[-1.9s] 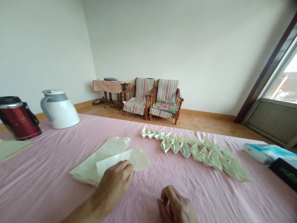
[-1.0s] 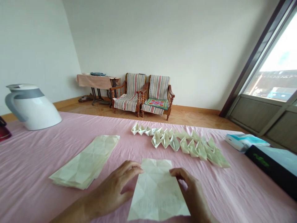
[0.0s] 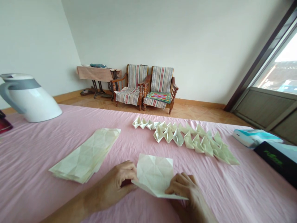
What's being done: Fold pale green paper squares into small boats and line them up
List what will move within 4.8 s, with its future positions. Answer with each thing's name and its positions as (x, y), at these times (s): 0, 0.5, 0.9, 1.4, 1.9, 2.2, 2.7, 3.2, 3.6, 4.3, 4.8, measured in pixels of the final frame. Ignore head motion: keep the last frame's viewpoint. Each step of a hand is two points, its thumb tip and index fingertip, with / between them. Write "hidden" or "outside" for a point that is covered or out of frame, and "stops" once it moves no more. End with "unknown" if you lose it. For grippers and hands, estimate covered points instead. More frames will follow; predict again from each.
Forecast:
left hand: (140, 183)/(138, 192) (140, 184)/(136, 190) (136, 174)/(137, 149) (137, 178)/(143, 177) (136, 177)/(139, 182) (138, 176)/(141, 179) (136, 175)/(141, 177) (136, 175)/(143, 180) (138, 175)/(140, 181) (135, 174)/(142, 179) (138, 180)/(142, 176)
right hand: (165, 194)/(167, 199) (167, 182)/(171, 190) (166, 179)/(167, 173) (164, 181)/(164, 172) (163, 180)/(164, 172) (165, 179)/(163, 171) (166, 178)/(163, 170) (169, 180)/(160, 173) (149, 213)/(147, 185) outside/(134, 191) (144, 211)/(139, 192)

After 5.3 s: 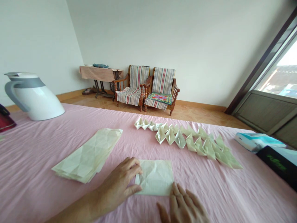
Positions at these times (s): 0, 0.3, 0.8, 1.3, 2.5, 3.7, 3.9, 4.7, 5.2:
pale green paper sheet: (155, 177) (155, 177) (156, 176) (167, 173) (167, 174) (164, 179) (162, 177) (164, 180) (165, 179)
left hand: (139, 187)/(144, 178) (138, 187)/(148, 182) (138, 187)/(151, 191) (156, 190)/(164, 187) (146, 191)/(149, 201) (155, 192)/(156, 197) (152, 185)/(154, 191) (152, 186)/(153, 193) (147, 183)/(155, 169)

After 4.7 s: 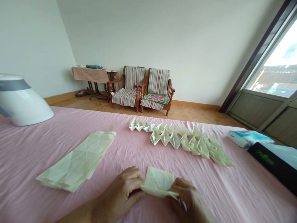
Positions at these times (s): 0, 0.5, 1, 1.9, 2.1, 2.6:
left hand: (146, 191)/(146, 198) (141, 188)/(149, 173) (146, 186)/(151, 190) (144, 185)/(153, 183) (144, 184)/(154, 182) (146, 187)/(153, 182)
right hand: (166, 194)/(167, 205) (168, 185)/(171, 169) (169, 189)/(164, 175) (169, 188)/(164, 179) (169, 187)/(165, 179) (174, 186)/(170, 182)

